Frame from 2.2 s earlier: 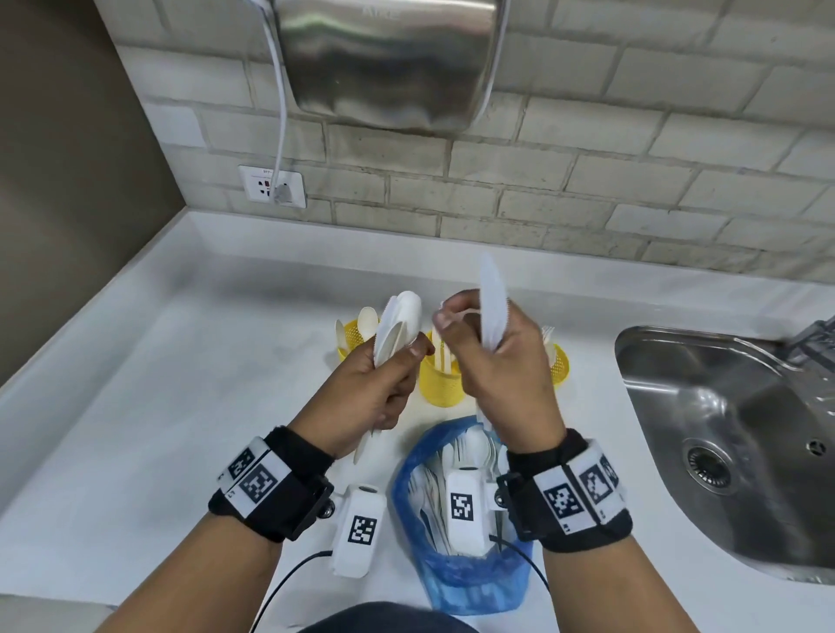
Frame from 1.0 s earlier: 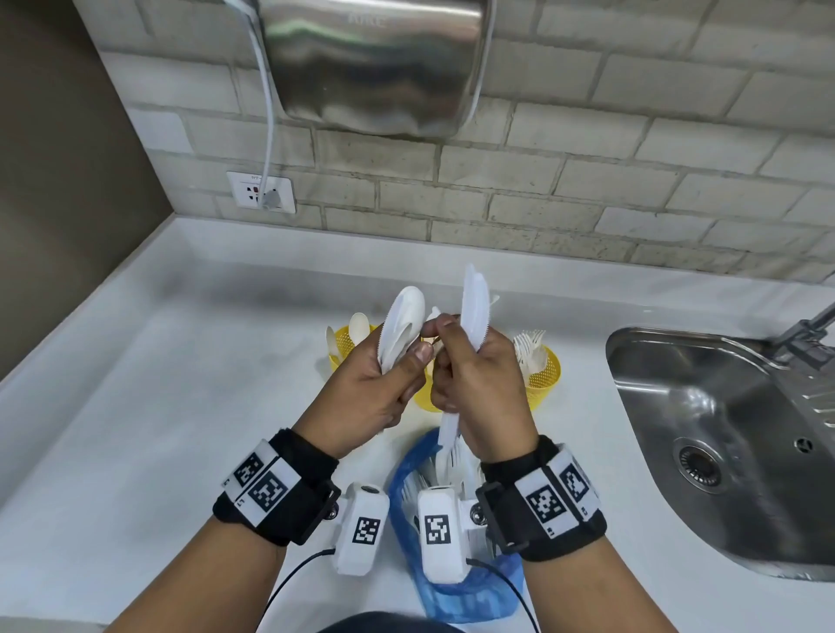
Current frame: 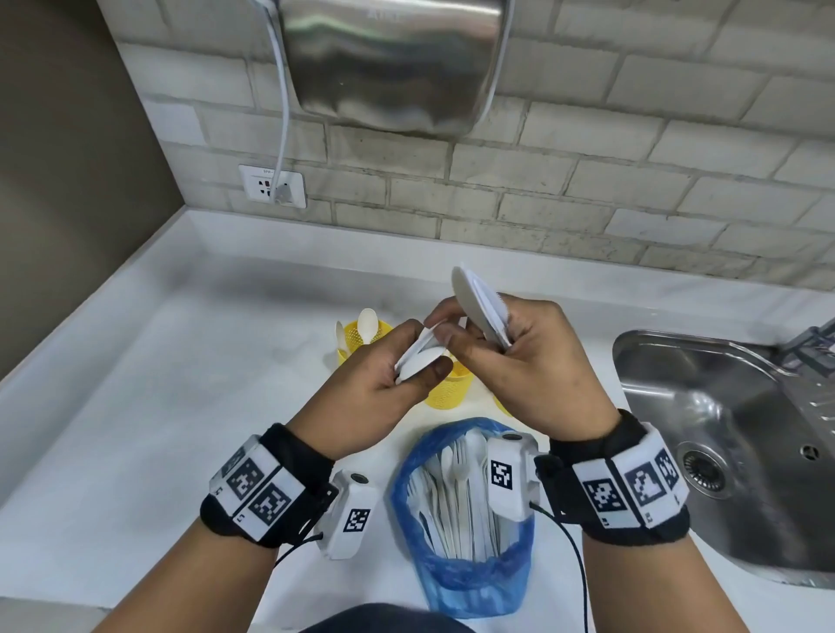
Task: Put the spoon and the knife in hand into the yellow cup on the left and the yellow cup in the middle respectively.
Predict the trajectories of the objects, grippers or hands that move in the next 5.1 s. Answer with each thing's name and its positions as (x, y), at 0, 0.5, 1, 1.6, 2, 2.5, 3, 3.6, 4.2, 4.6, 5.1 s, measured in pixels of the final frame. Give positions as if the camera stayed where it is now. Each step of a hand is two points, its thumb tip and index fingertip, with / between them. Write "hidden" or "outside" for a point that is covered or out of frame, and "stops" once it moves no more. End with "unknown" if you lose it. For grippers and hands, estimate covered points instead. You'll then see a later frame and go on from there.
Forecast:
bunch of white plastic spoons: (419, 358) (420, 361) (430, 347) (431, 346) (404, 353) (410, 355) (400, 356) (358, 303) (369, 337) stops
bunch of white plastic knives: (484, 311) (495, 306) (577, 321) (499, 305) (458, 309) (456, 319) (490, 321) (509, 281) (450, 325) (437, 338) (437, 338)
left hand: (446, 359)/(453, 332) (452, 363)/(443, 350) (446, 365)/(435, 363) (433, 352)/(437, 364) (466, 385)/(435, 343) (431, 379)/(438, 340) (414, 362)/(409, 342) (366, 299)/(355, 280) (372, 340)/(369, 314) (376, 345)/(368, 329) (363, 375)/(367, 369)
right hand: (447, 330)/(437, 331) (443, 318)/(441, 325) (609, 288)/(576, 290) (456, 316)/(460, 340) (424, 319)/(434, 353) (413, 344)/(419, 339) (451, 320)/(454, 329) (499, 267)/(486, 292) (444, 315)/(445, 311) (464, 329)/(463, 318) (450, 380)/(445, 379)

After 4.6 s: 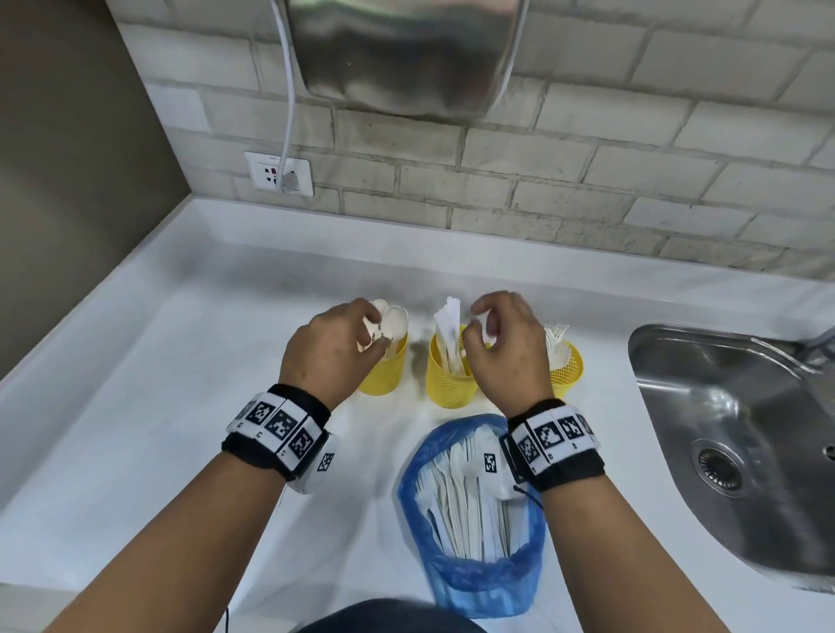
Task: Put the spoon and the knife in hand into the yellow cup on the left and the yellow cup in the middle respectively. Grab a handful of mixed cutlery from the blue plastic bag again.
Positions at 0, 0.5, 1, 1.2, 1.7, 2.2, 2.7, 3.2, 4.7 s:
handful of mixed white plastic cutlery: hidden hidden hidden hidden hidden hidden (463, 478) (474, 477) (482, 468)
left hand: (384, 339)/(376, 323) (371, 369)/(375, 364) (382, 376)/(381, 362) (415, 406)/(406, 397) (459, 530)/(431, 534) (453, 501)/(413, 497) (450, 504)/(418, 465) (465, 504)/(427, 467) (509, 514)/(461, 440)
right hand: (476, 324)/(475, 312) (460, 375)/(455, 374) (464, 369)/(462, 365) (480, 382)/(476, 382) (495, 511)/(499, 519) (485, 494)/(507, 502) (481, 494)/(506, 508) (490, 499)/(515, 515) (501, 486)/(497, 510)

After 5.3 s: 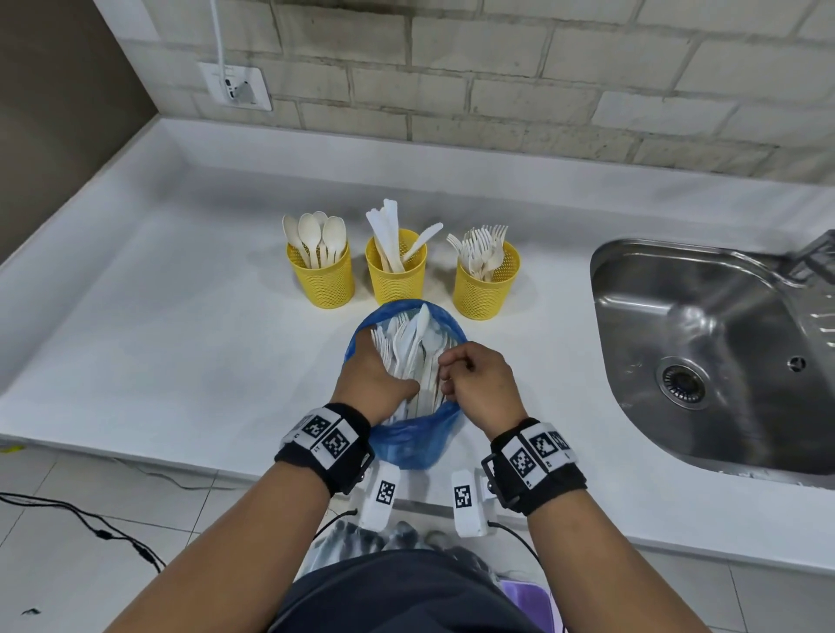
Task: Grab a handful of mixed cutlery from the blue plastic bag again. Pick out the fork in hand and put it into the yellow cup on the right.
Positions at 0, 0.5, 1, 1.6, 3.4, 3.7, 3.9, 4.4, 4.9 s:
handful of mixed white plastic cutlery: (408, 354) (424, 346) (393, 315) (415, 269) (399, 282) (361, 265) (318, 248) (269, 249) (263, 231)
bunch of white plastic forks: hidden hidden hidden hidden hidden hidden (384, 237) (406, 183) (327, 190)
left hand: (413, 383)/(382, 333) (432, 385)/(418, 318) (422, 320)/(414, 301) (452, 307)/(443, 275) unknown
right hand: (461, 369)/(439, 367) (447, 286)/(447, 271) (432, 322)/(437, 288) (400, 322)/(387, 301) (452, 269)/(439, 239) (400, 275)/(393, 248) (367, 257)/(364, 256) (405, 172)/(391, 177) (297, 207)/(303, 217)

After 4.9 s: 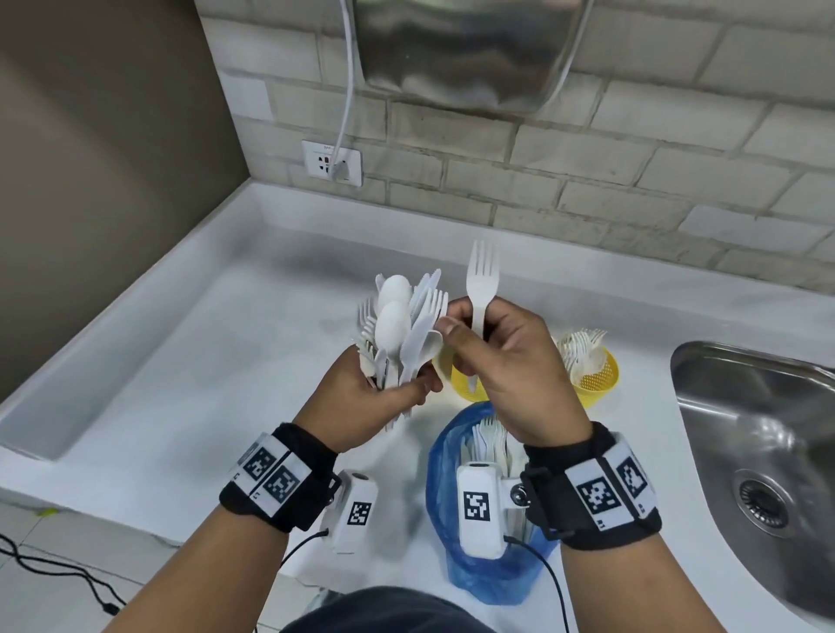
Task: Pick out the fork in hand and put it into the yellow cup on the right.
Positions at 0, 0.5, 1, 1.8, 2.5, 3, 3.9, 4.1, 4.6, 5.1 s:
handful of mixed white plastic cutlery: (398, 337) (410, 328) (418, 331) (429, 337) (431, 342) (434, 339) (421, 336) stops
bunch of white plastic forks: (479, 308) (512, 294) (508, 290) (509, 290) (475, 289) (518, 283) (499, 332) (497, 341) (487, 355) (486, 358)
left hand: (426, 379)/(434, 387) (435, 371)/(433, 367) (440, 364)/(446, 343) (444, 363)/(448, 332) (440, 368)/(435, 326) (450, 364)/(450, 331) (440, 369)/(449, 336) (440, 366)/(448, 338) (441, 366)/(440, 361) (443, 368)/(442, 371)
right hand: (444, 322)/(448, 331) (494, 283)/(484, 281) (472, 282)/(469, 288) (493, 284)/(464, 286) (463, 286)/(440, 306) (517, 279)/(498, 280) (501, 315)/(489, 313) (489, 323)/(485, 323) (482, 307)/(472, 326) (484, 323)/(474, 328)

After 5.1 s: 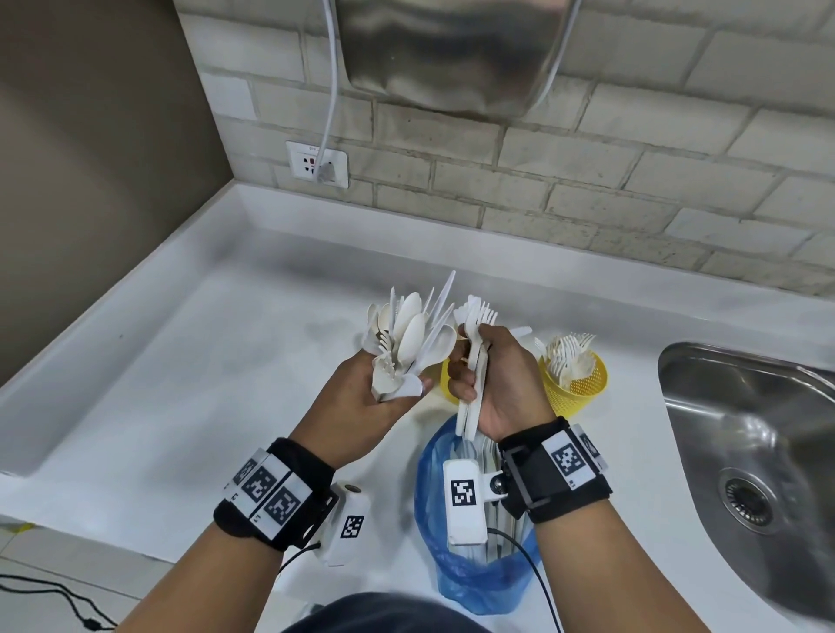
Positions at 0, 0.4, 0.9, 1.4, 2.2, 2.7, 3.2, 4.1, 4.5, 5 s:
handful of mixed white plastic cutlery: (406, 345) (409, 346) (412, 347) (411, 347) (406, 342) (393, 329) (394, 327) (406, 336) (421, 356) (425, 375)
bunch of white plastic forks: (475, 365) (489, 366) (498, 358) (491, 365) (527, 315) (451, 333) (448, 324) (682, 263) (508, 259) (468, 303)
left hand: (431, 377)/(429, 382) (433, 377)/(439, 374) (434, 379)/(439, 372) (437, 378)/(437, 375) (412, 371)/(417, 346) (384, 369)/(374, 333) (394, 362)/(379, 323) (415, 366)/(405, 325) (406, 382)/(416, 348) (404, 388)/(420, 360)
right hand: (472, 330)/(462, 334) (486, 325)/(471, 342) (495, 321)/(482, 330) (483, 322)/(474, 333) (488, 313)/(488, 320) (411, 363)/(433, 367) (419, 339)/(435, 344) (660, 212)/(661, 256) (471, 278)/(471, 282) (449, 331)/(470, 348)

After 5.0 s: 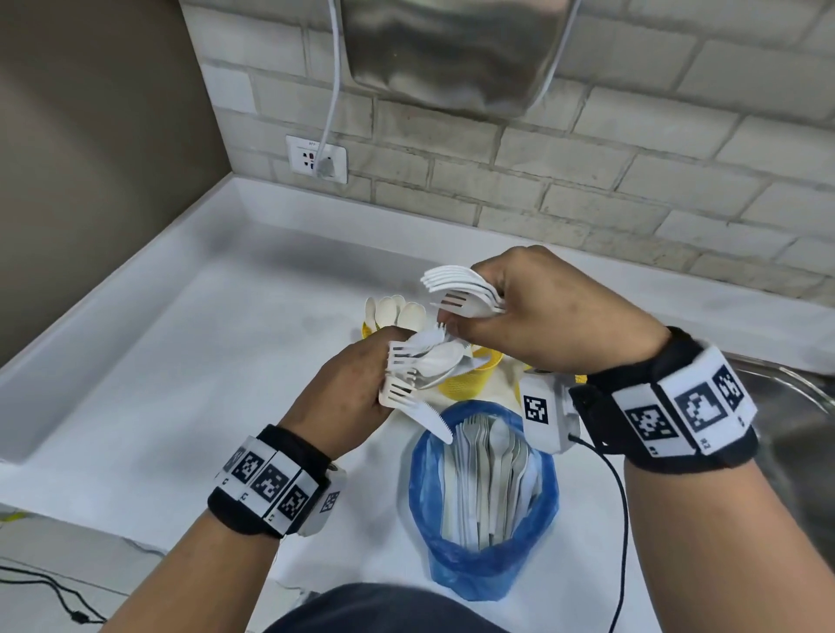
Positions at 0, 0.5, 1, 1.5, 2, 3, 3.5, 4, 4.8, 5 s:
handful of mixed white plastic cutlery: (421, 364) (417, 353) (414, 343) (419, 343) (408, 331) (402, 333) (403, 331) (405, 317) stops
bunch of white plastic forks: (466, 292) (508, 246) (534, 246) (572, 244) (698, 240) (439, 311) (443, 312) (478, 291) (559, 300) (593, 308)
left hand: (402, 377)/(418, 350) (411, 382)/(419, 341) (432, 368)/(433, 328) (424, 371)/(446, 327) (404, 359)/(403, 314) (393, 360)/(394, 323) (398, 359)/(397, 319) (393, 357)/(385, 325) (399, 348)/(388, 319) (401, 353)/(388, 312)
right hand: (447, 320)/(467, 335) (472, 273)/(474, 287) (473, 258)/(474, 277) (517, 223)/(508, 266) (660, 204)/(623, 229) (425, 332)/(429, 325) (426, 333)/(431, 330) (457, 308)/(461, 308) (493, 293)/(516, 326) (567, 278)/(579, 287)

